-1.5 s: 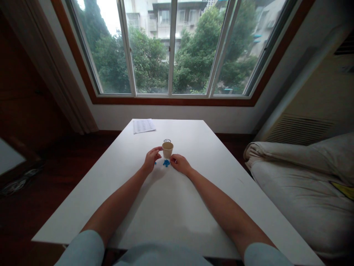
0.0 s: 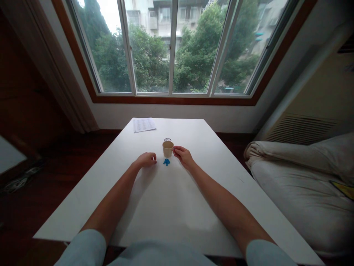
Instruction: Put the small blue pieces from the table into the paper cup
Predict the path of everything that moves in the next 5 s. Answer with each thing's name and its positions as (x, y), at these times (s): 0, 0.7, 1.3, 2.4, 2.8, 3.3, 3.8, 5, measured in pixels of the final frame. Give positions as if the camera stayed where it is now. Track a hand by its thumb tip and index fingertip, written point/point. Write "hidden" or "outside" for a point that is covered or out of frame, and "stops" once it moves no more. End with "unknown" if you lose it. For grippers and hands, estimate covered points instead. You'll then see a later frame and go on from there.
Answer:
left hand: (155, 162)/(155, 161) (156, 163)/(158, 162) (156, 162)/(158, 161) (163, 154)/(161, 153) (161, 152)/(162, 151) (158, 150)/(164, 146) (154, 150)/(163, 146) (156, 150)/(162, 149)
right hand: (175, 150)/(174, 148) (175, 141)/(173, 141) (181, 148)/(179, 148) (178, 153)/(175, 153) (177, 153)/(174, 153) (177, 153)/(174, 153) (174, 156)/(172, 156) (171, 159)/(170, 160)

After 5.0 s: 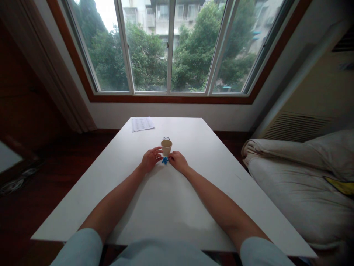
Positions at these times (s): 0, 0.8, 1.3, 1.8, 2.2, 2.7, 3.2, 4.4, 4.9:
small blue piece: (168, 159) (172, 157) (172, 154) (170, 152) (171, 151) hidden hidden hidden hidden
left hand: (155, 150)/(161, 148) (156, 150)/(161, 148) (156, 150)/(161, 149) (157, 150)/(162, 149) (157, 151)/(162, 149) (164, 157)/(165, 157) (164, 158)/(166, 158) (164, 161)/(164, 160) (161, 161)/(163, 160)
right hand: (170, 158)/(168, 159) (173, 158)/(173, 158) (173, 154)/(172, 154) (172, 154)/(169, 154) (174, 153)/(170, 153) (172, 152)/(170, 144) (167, 155)/(167, 145) (170, 158)/(170, 159) (173, 156)/(170, 156)

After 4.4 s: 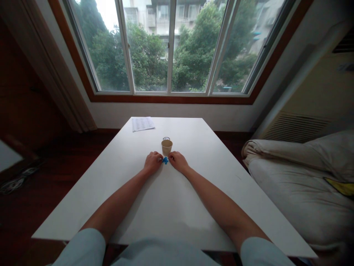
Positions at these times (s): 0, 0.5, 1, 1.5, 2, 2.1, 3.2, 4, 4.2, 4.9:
right hand: (171, 158)/(170, 159) (173, 156)/(170, 156) (173, 154)/(169, 154) (169, 154)/(168, 144) (171, 155)/(169, 156) stops

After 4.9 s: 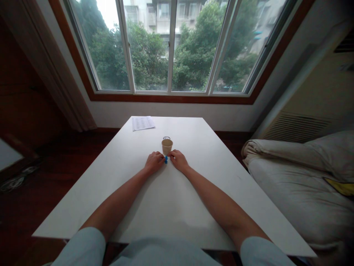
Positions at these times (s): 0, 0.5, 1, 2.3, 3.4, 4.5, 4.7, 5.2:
right hand: (172, 157)/(168, 157) (172, 156)/(168, 156) (172, 156)/(168, 156) (172, 156)/(168, 156) (173, 152)/(171, 144) (169, 159)/(166, 156) stops

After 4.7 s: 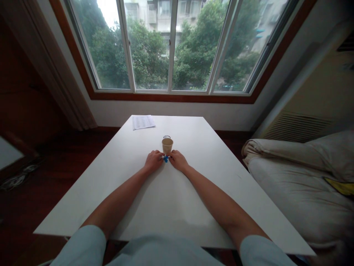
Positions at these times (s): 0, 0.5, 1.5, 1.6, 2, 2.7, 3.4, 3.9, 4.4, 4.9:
right hand: (170, 157)/(167, 156) (170, 157)/(167, 155) (172, 156)/(170, 155) (172, 156)/(170, 155) (171, 157)/(170, 157) (175, 153)/(172, 153) (176, 150)/(172, 146) (171, 151)/(170, 141) (173, 150)/(172, 143) (174, 149)/(173, 145)

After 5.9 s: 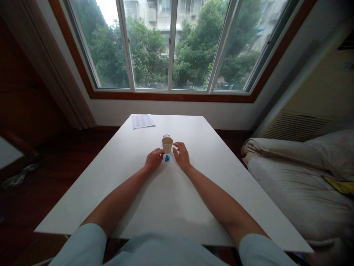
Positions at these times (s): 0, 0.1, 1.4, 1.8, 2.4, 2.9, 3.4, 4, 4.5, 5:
left hand: (162, 156)/(165, 155) (162, 156)/(165, 155) (161, 150)/(162, 148) (160, 147)/(163, 140) (159, 147)/(163, 143) (161, 157)/(164, 153) (161, 158)/(165, 153) (162, 157)/(164, 157) stops
right hand: (175, 148)/(172, 145) (175, 148)/(172, 145) (174, 149)/(172, 147) (174, 149)/(171, 147) (171, 151)/(169, 152) (170, 156)/(168, 155) (170, 157)/(169, 156) (170, 156)/(169, 157) (171, 155)/(171, 156) (172, 152)/(170, 153)

